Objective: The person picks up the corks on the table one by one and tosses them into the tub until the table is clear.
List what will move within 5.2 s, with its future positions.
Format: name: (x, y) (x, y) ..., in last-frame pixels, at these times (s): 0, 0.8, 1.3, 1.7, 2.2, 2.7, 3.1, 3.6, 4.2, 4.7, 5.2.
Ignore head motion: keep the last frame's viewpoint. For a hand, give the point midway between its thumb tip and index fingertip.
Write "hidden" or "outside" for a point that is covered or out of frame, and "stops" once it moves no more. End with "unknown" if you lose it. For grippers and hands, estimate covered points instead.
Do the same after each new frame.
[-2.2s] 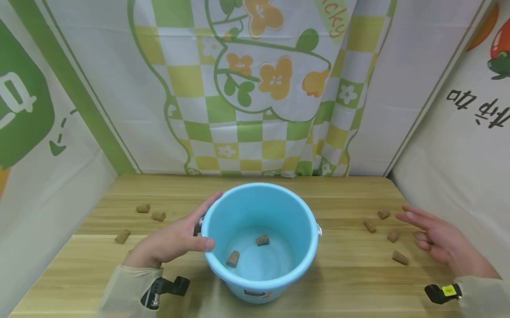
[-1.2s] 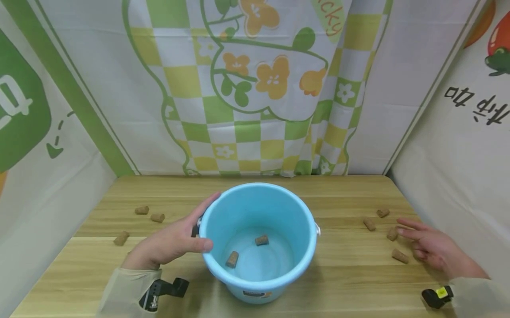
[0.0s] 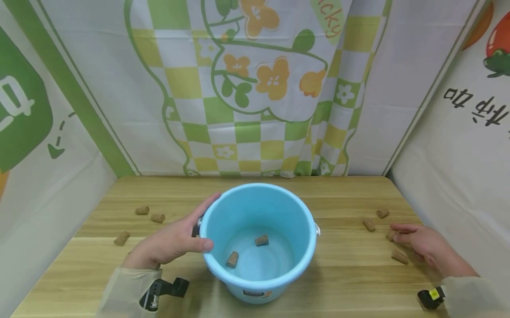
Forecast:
small brown cork: (391, 235) (390, 235) (391, 233) (395, 226) (389, 212) (375, 206) (364, 205) (352, 202) (326, 198) (307, 204) (296, 206)
right hand: (382, 231) (381, 228) (382, 228) (385, 222) (382, 208) (367, 201) (354, 200) (341, 198) (318, 196) (300, 201) (290, 204)

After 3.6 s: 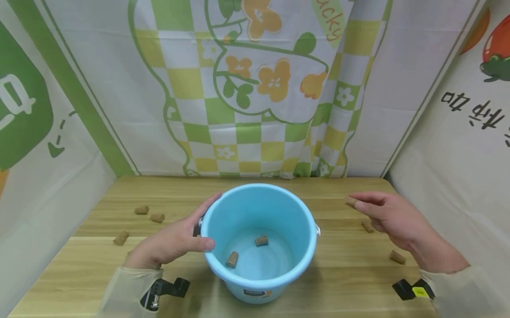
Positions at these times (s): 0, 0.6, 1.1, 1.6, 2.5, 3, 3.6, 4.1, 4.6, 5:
small brown cork: (351, 202) (327, 198) (308, 204) (297, 206) (243, 243) stops
right hand: (341, 198) (318, 196) (301, 201) (291, 204) (287, 209) (294, 204) (324, 199) (353, 204) (371, 213) (378, 218)

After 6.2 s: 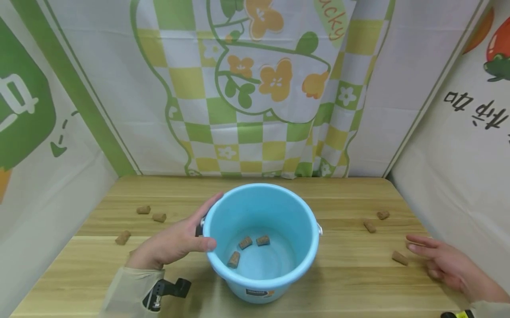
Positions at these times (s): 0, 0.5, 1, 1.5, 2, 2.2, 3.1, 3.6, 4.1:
small brown cork: (399, 258) (399, 258) (399, 257) (397, 255) (398, 252) (399, 253) (396, 238) (387, 224) (379, 214)
right hand: (397, 238) (391, 248) (389, 252) (387, 250) (387, 248) (388, 248) (387, 233) (380, 222) (373, 212)

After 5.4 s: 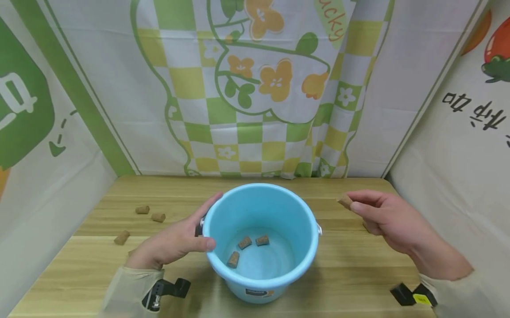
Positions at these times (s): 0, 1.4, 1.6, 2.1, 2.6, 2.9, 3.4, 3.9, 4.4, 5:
small brown cork: (345, 202) (302, 202) (301, 203) (264, 254) stops
right hand: (337, 200) (297, 201) (295, 202) (294, 202) (300, 201) (304, 200) (319, 193) (343, 185) (366, 185) (384, 194)

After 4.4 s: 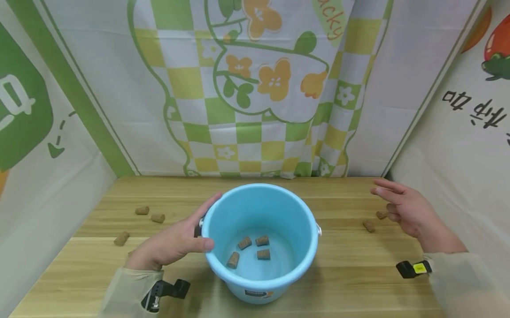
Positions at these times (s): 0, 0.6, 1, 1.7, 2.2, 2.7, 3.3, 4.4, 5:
small brown cork: (382, 215) (382, 215) (382, 215) (382, 215) (381, 217) (381, 217) (382, 216) (391, 211) (387, 205)
right hand: (366, 185) (384, 193) (383, 200) (377, 205) (371, 211) (370, 215) (370, 213) (383, 209) (379, 201)

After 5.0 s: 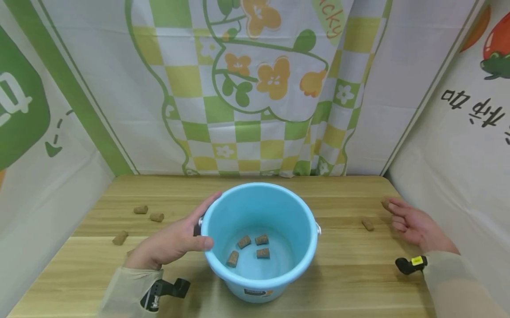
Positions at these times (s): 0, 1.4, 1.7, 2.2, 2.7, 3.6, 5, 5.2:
small brown cork: (386, 204) (318, 197) (304, 209) (296, 212) (294, 217) (238, 269) stops
right hand: (378, 200) (309, 195) (296, 205) (289, 210) (285, 214) (289, 216) (355, 183) (363, 185)

